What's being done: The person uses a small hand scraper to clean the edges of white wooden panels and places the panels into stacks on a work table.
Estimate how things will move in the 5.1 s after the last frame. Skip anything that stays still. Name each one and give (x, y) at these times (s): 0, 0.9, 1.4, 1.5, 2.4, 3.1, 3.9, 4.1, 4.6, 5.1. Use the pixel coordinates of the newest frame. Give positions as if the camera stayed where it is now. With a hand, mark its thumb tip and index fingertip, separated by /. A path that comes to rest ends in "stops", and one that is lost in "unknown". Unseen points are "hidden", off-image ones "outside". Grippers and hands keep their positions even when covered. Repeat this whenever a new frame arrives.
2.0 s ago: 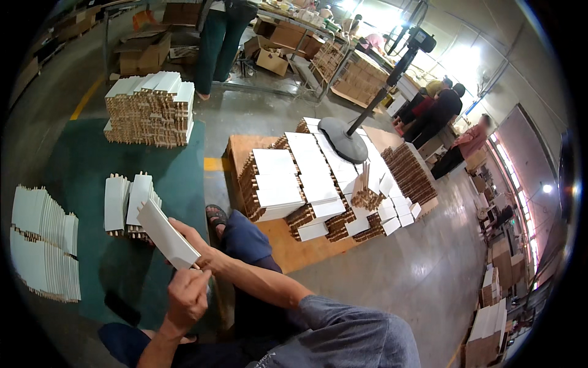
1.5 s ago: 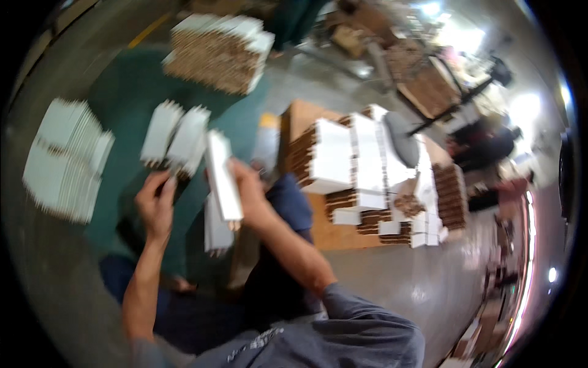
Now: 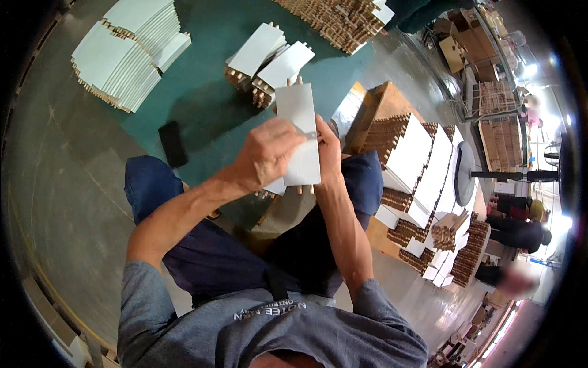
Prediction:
small metal scraper blade: (306, 136) (310, 137) (321, 150) (312, 142) (303, 144) (266, 108) (227, 72) (216, 69) (183, 97) (205, 102)
white wooden panel with dowels: (298, 134) (313, 127) (311, 119) (307, 123) (293, 135) (315, 138) (287, 168) stops
white wooden panel with dowels: (387, 217) (387, 217) (387, 217) (387, 217) (387, 217) (387, 217) (387, 217) (387, 217) (375, 210) (377, 216)
left hand: (293, 137)/(299, 131) (299, 150)/(303, 138) (306, 160)/(308, 147) (301, 150)/(302, 139) (300, 146)/(301, 133) (287, 118)/(282, 105) (226, 68)/(229, 56) (213, 65)/(218, 58) (190, 91)/(192, 87) (208, 98)/(210, 95)
right hand: (319, 116)/(298, 113) (330, 108)/(307, 103) (326, 104)/(301, 98) (324, 104)/(300, 100) (312, 117)/(291, 115) (329, 124)/(312, 122) (365, 165)/(372, 152) (405, 199)/(403, 196) (373, 210)/(365, 209) (371, 216)/(368, 217)

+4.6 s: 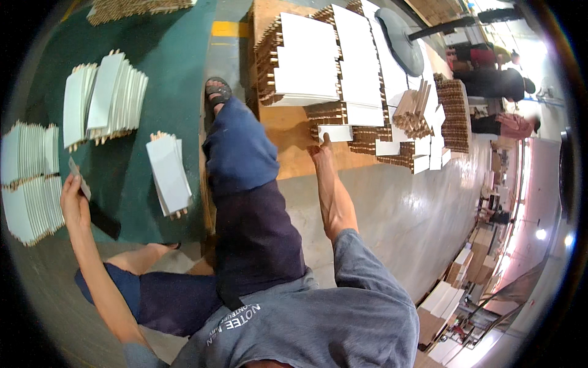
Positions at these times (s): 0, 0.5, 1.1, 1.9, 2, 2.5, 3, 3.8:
small metal scraper blade: (79, 178) (95, 167) (91, 145) (65, 149) (80, 150) (83, 143) (98, 153) (134, 174)
white wooden panel with dowels: (335, 133) (344, 138) (375, 175) (108, 113) (120, 127) (107, 176) stops
left hand: (79, 170)/(81, 163) (94, 162)/(95, 158) (85, 142)/(86, 135) (68, 155)/(67, 142) (72, 157)/(71, 145) (82, 154)/(81, 143) (98, 155)/(97, 144) (119, 175)/(121, 159)
right hand: (332, 136)/(324, 139) (334, 142)/(332, 144) (347, 185)/(337, 147) (137, 78)/(115, 96) (136, 98)/(118, 112) (133, 134)/(115, 158) (145, 130)/(129, 156) (147, 120)/(129, 141)

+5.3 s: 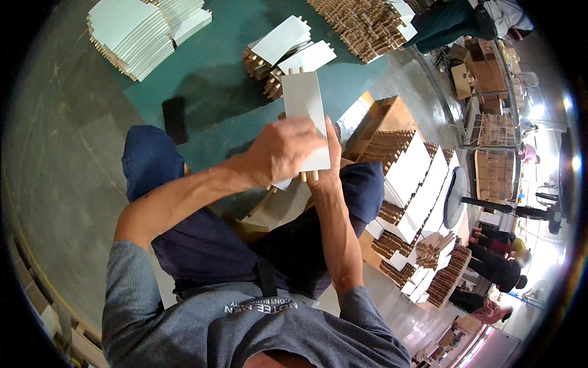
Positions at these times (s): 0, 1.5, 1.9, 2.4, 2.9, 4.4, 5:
small metal scraper blade: hidden hidden (295, 88) (298, 88) (320, 152) (275, 54) (260, 42)
white wooden panel with dowels: (306, 121) (332, 124) (315, 131) (303, 141) (313, 138) (299, 159) (288, 162)
left hand: (308, 129)/(313, 125) (329, 184)/(340, 174) (291, 92)/(293, 87) (290, 97)/(296, 91) (310, 146)/(322, 144) (270, 64)/(274, 54) (255, 53)/(257, 44)
right hand: (328, 120)/(306, 115) (353, 117)/(319, 102) (342, 118)/(316, 100) (328, 121)/(297, 114) (337, 118)/(310, 109) (296, 139)/(323, 135) (389, 196)/(389, 190)

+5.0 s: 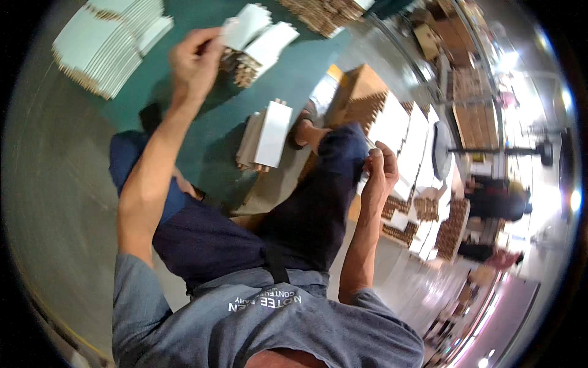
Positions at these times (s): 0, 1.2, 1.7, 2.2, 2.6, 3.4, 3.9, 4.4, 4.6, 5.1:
small metal scraper blade: (226, 30) (187, 75) (192, 60) (197, 53) (206, 57) (241, 58) (249, 60) (294, 120) (285, 102) (258, 58)
white wooden panel with dowels: hidden (359, 192) (377, 218) (376, 223) (403, 209) (266, 99) (268, 98) (279, 93) (280, 90) (274, 95)
left hand: (223, 41)/(224, 32) (193, 74)/(192, 67) (191, 57)/(189, 52) (208, 46)/(206, 39) (203, 51)/(203, 45) (233, 65)/(235, 58) (250, 73)/(255, 66) (281, 117)/(291, 111) (278, 119)/(289, 111) (255, 71)/(258, 66)
right hand: (375, 151)/(374, 146) (357, 193)/(355, 190) (361, 220)/(365, 212) (366, 224)/(373, 220) (395, 207)/(390, 192) (288, 98)/(256, 96) (290, 100)/(268, 104) (300, 94)/(277, 94) (304, 93)/(277, 92) (295, 98)/(270, 99)

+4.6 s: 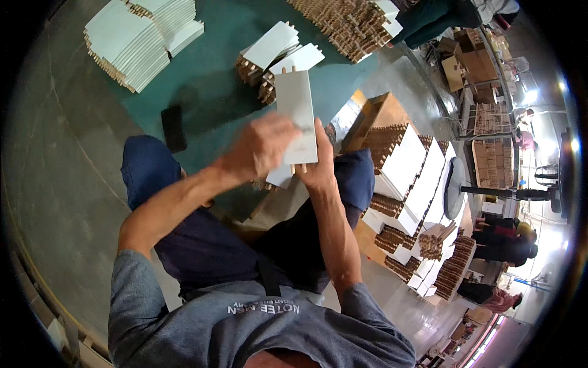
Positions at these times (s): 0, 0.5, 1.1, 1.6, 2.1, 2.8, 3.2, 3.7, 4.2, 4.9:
small metal scraper blade: (300, 129) (279, 81) (300, 134) (305, 131) (292, 100) (284, 99) (280, 98) (288, 96) (309, 156) (314, 160)
white wooden panel with dowels: (297, 118) (290, 121) (290, 121) (299, 116) (292, 125) (320, 122) (305, 131) (293, 143) (300, 137) (314, 131)
left hand: (291, 145)/(303, 138) (275, 93)/(279, 89) (292, 134)/(300, 130) (293, 139)/(301, 132) (284, 109)/(292, 105) (297, 142)/(303, 133) (274, 103)/(277, 97) (276, 105)/(284, 97) (302, 161)/(314, 156) (299, 165)/(311, 161)
right hand: (321, 121)/(295, 117) (312, 124)/(288, 122) (313, 123)/(294, 119) (322, 118)/(297, 112) (315, 127)/(292, 121) (337, 119)/(305, 106) (316, 124)/(301, 111) (311, 129)/(285, 128) (320, 122)/(295, 117) (334, 117)/(306, 107)

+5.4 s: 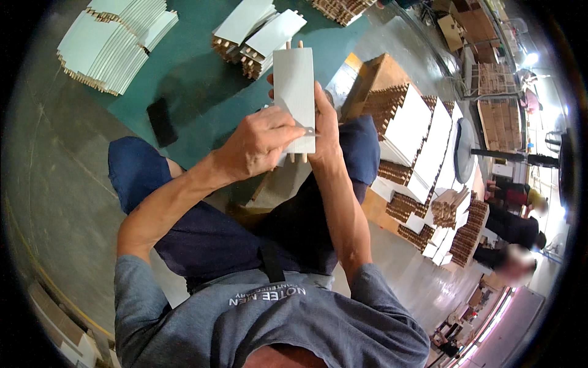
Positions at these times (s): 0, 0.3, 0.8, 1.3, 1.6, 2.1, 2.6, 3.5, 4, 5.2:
small metal scraper blade: (304, 132) (277, 71) (282, 83) (288, 100) (286, 112) (222, 35) (216, 34) (199, 81) (203, 82) (225, 71)
white wooden panel with dowels: (294, 100) (284, 112) (281, 115) (284, 115) (309, 107) (289, 131) (283, 130) stops
white wooden panel with dowels: hidden hidden hidden hidden hidden hidden hidden (380, 189) (375, 197) (397, 196)
left hand: (291, 133)/(301, 128) (270, 81)/(279, 76) (274, 93)/(283, 89) (282, 109)/(293, 101) (281, 120)/(289, 116) (215, 46)/(217, 37) (208, 44)/(210, 34) (198, 81)/(196, 73) (201, 82)/(200, 73) (223, 72)/(225, 63)
right hand: (315, 85)/(285, 77) (304, 96)/(280, 92) (306, 96)/(276, 93) (304, 95)/(277, 91) (333, 91)/(312, 87) (286, 115)/(313, 104) (403, 161)/(401, 153) (366, 181)/(373, 184) (361, 200)/(364, 203) (400, 218)/(390, 195)

